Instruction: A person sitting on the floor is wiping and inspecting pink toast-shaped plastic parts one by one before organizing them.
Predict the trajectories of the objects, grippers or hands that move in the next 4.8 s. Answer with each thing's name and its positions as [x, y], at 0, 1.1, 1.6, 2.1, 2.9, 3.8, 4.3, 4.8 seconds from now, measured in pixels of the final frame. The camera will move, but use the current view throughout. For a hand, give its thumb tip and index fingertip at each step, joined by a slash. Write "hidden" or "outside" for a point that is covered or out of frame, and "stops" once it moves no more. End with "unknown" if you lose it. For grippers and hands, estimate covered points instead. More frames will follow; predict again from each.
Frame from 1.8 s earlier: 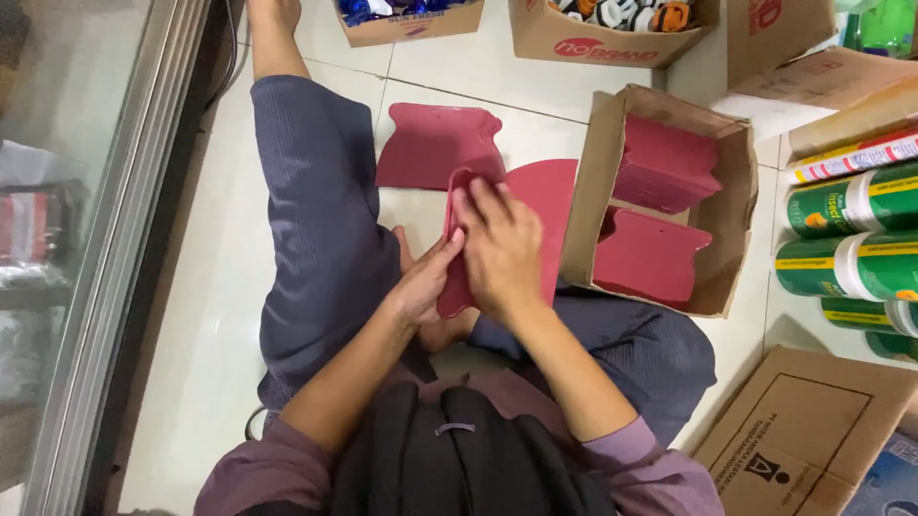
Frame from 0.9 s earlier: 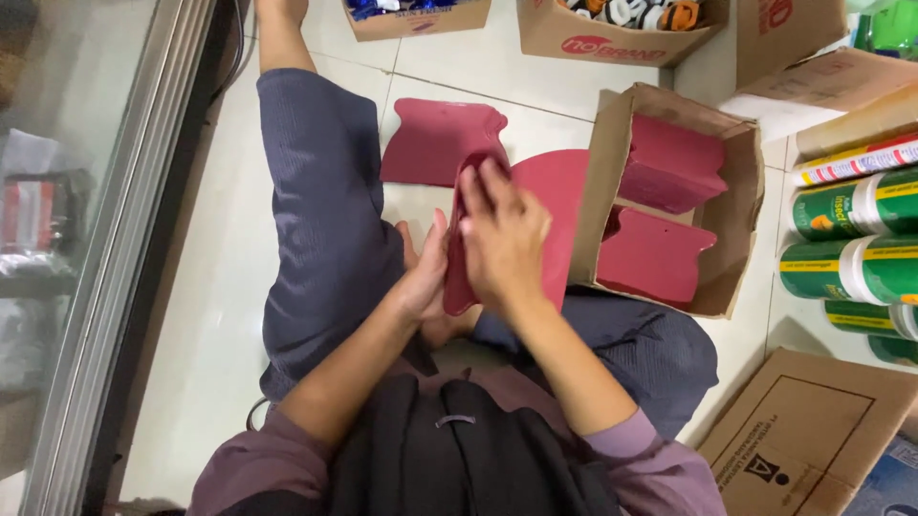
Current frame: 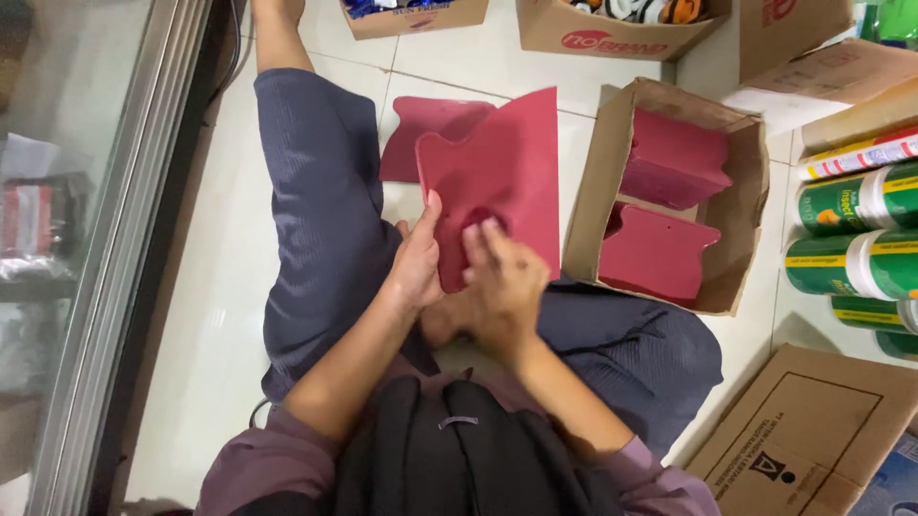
pink toast-shaped plastic part: [495, 193] [513, 279] [490, 231] [504, 250] [496, 187] [502, 179] [676, 246] [677, 248]
dark red wiping cloth: [483, 226] [584, 293] [540, 227] [617, 196] [507, 211] [553, 243] hidden hidden
left hand: [425, 198]/[454, 197] [484, 273]/[501, 280] [444, 222]/[402, 225] [451, 233]/[448, 220] [442, 186]/[466, 185] [534, 245]/[497, 212] [456, 170]/[447, 136] [440, 181]/[433, 107]
right hand: [491, 266]/[479, 212] [566, 253]/[558, 246] [533, 222]/[547, 196] [632, 180]/[639, 155] [491, 239]/[488, 206] [532, 258]/[534, 241] [760, 282]/[763, 273] [731, 242]/[745, 233]

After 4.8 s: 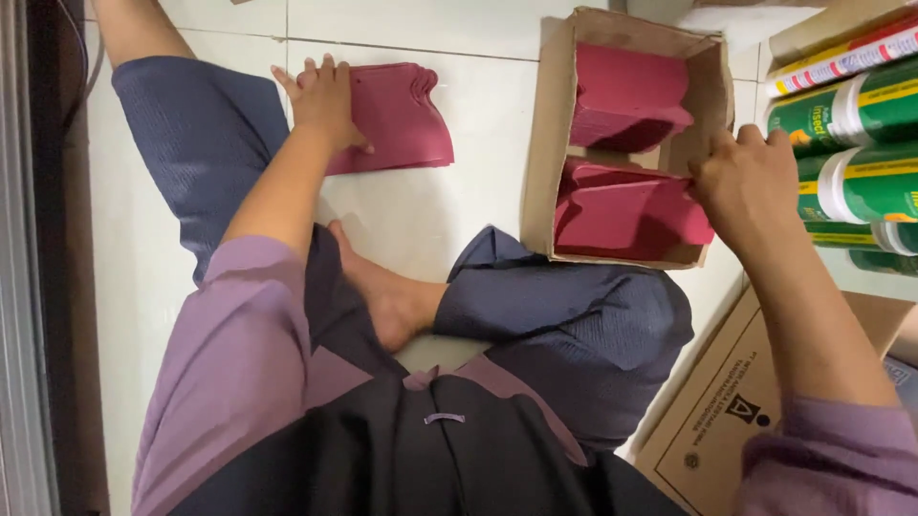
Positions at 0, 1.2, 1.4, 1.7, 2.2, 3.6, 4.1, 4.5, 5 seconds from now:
pink toast-shaped plastic part: [631, 214] [595, 225] stops
pink toast-shaped plastic part: [382, 118] [372, 116] [379, 122] [411, 148] [415, 194] [374, 179] [352, 156] [447, 265] [403, 229]
dark red wiping cloth: hidden [632, 205] [603, 207] [375, 219] [345, 188] [416, 181] [411, 230] [446, 237] [488, 246]
left hand: [367, 152]/[339, 63] [354, 119]/[342, 117] [335, 121]/[331, 86] [349, 172]/[376, 158] [337, 227]/[380, 203] [294, 192]/[354, 184] [249, 186]/[312, 160] [382, 273]/[393, 278] [308, 229]/[349, 216]
right hand: [693, 184]/[707, 171] [614, 193]/[641, 155] [614, 167]/[619, 148] [357, 227]/[365, 194] [359, 222]/[314, 183] [404, 218]/[392, 169] [401, 253]/[385, 229] [515, 217]/[490, 222] [443, 240]/[463, 210]

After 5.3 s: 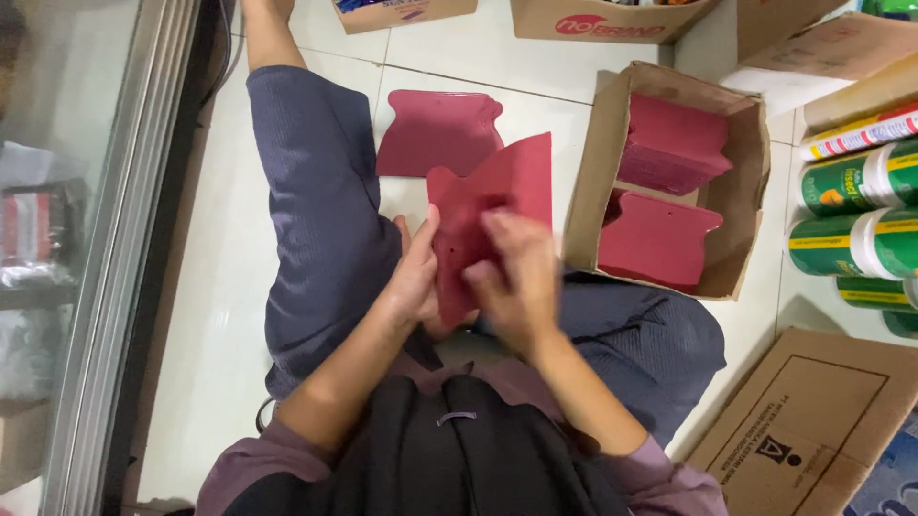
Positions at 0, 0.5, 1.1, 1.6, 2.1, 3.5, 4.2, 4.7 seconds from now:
pink toast-shaped plastic part: [493, 222] [498, 241] [489, 203] [477, 176] [439, 158] [658, 246] stops
pink toast-shaped plastic part: [439, 132] [439, 132] [439, 132] [439, 132] [439, 132] [439, 132] [543, 107] [518, 206]
dark red wiping cloth: [491, 218] [487, 194] [460, 224] [479, 239] [521, 221] [665, 184] [645, 212] [449, 225]
left hand: [431, 209]/[452, 203] [458, 228]/[409, 218] [409, 198]/[461, 212] [390, 166]/[450, 175] [364, 168]/[419, 157] [444, 165]/[421, 97] [463, 163]/[459, 153] [418, 195]/[450, 220]
right hand: [466, 266]/[483, 215] [462, 244]/[463, 200] [448, 265]/[442, 222] [467, 275]/[463, 242] [510, 248]/[502, 223] [670, 177]/[685, 166] [671, 187]/[660, 177] [435, 257]/[425, 227]

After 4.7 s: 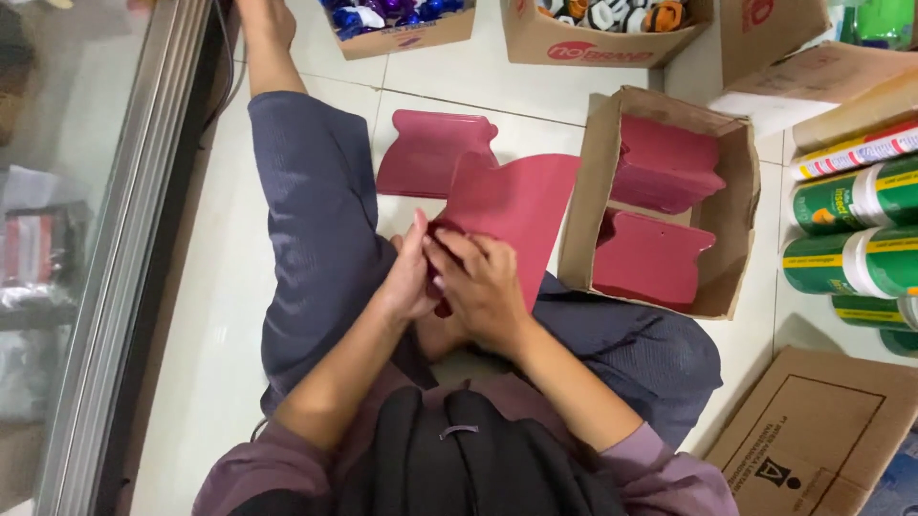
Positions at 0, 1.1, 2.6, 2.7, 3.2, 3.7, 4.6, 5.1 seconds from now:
pink toast-shaped plastic part: [508, 229] [479, 231] [444, 179] [493, 238] [486, 259] [499, 244] [523, 256] [518, 245]
dark red wiping cloth: [446, 241] [486, 182] [548, 247] [545, 284] [564, 302] [540, 252] [473, 233] [464, 254]
left hand: [415, 212]/[447, 236] [422, 233]/[447, 208] [414, 229]/[409, 202] [444, 249]/[453, 240] [439, 238]/[422, 183] [441, 230]/[403, 237] [456, 255]/[478, 240] [450, 241]/[397, 240]
right hand: [432, 273]/[422, 244] [468, 236]/[468, 184] [546, 269]/[545, 241] [557, 264]/[543, 252] [550, 277]/[547, 258] [529, 263]/[546, 235] [465, 270]/[468, 236] [461, 285]/[455, 258]

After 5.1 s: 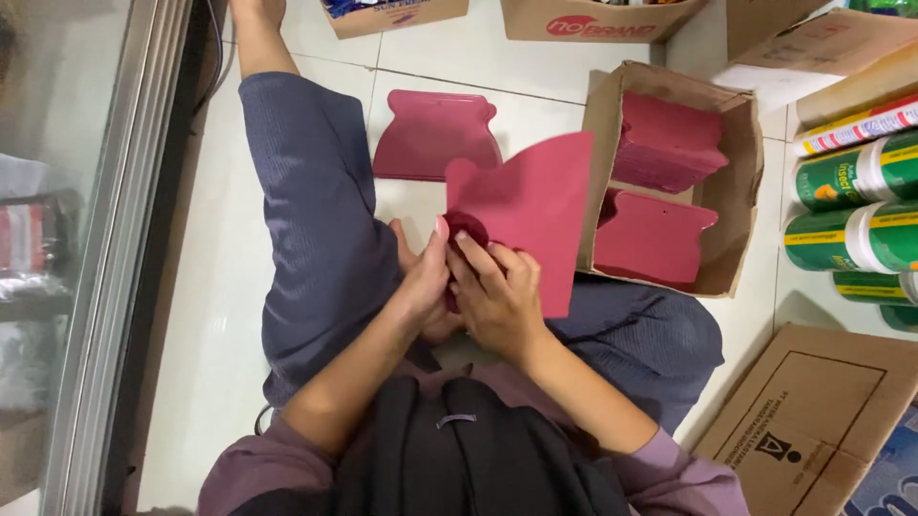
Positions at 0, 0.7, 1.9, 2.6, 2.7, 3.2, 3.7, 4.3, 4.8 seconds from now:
pink toast-shaped plastic part: [519, 225] [481, 176] [617, 187] [652, 239] stops
pink toast-shaped plastic part: [435, 133] [435, 133] [435, 133] [435, 133] [435, 133] [435, 133] [462, 146] [505, 208] [481, 233]
dark red wiping cloth: [465, 234] [522, 218] [625, 267] [683, 177] [670, 178] [663, 176] [686, 182] [452, 208] [579, 169]
left hand: [450, 221]/[397, 222] [417, 192]/[449, 186] [518, 242]/[538, 196] [454, 180]/[444, 110] [453, 184]/[442, 100] [442, 190]/[442, 101] [449, 158]/[444, 143] [418, 191]/[459, 184] [432, 215]/[434, 182]
right hand: [463, 266]/[456, 238] [501, 253]/[506, 216] [660, 243]/[652, 250] [685, 167]/[715, 155] [670, 171]/[693, 154] [659, 164]/[669, 145] [710, 161]/[708, 147] [441, 250]/[434, 212] [579, 174]/[584, 148]

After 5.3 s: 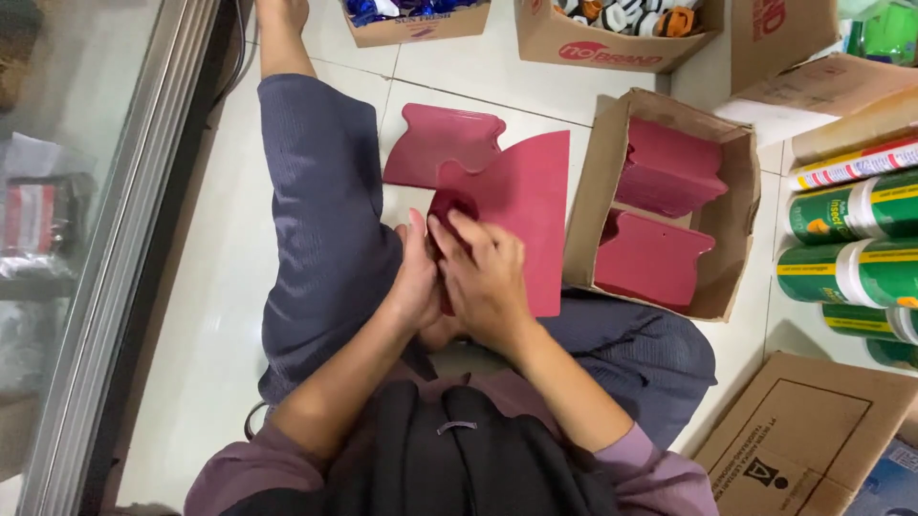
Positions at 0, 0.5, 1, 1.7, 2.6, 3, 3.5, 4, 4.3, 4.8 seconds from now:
pink toast-shaped plastic part: [505, 222] [496, 202] [488, 191] [448, 158] [514, 232] [513, 233] [508, 245] [512, 247] [506, 228] [499, 203]
dark red wiping cloth: [456, 218] [475, 225] [495, 226] [559, 251] [614, 237] [485, 229] [612, 204] [496, 187] [490, 206] [491, 241]
left hand: [404, 211]/[455, 207] [433, 213]/[453, 198] [421, 202]/[447, 196] [415, 189]/[405, 175] [448, 227]/[465, 208] [453, 229]/[433, 213] [465, 231]/[412, 223] [452, 240]/[401, 238] [431, 229]/[399, 233] [433, 205]/[401, 224]
right hand: [441, 258]/[428, 221] [469, 263]/[460, 228] [485, 263]/[478, 231] [560, 259]/[557, 235] [606, 224]/[625, 207] [476, 256]/[471, 231] [604, 205]/[636, 173] [477, 227]/[474, 185] [475, 244]/[467, 212] [466, 262]/[484, 234]

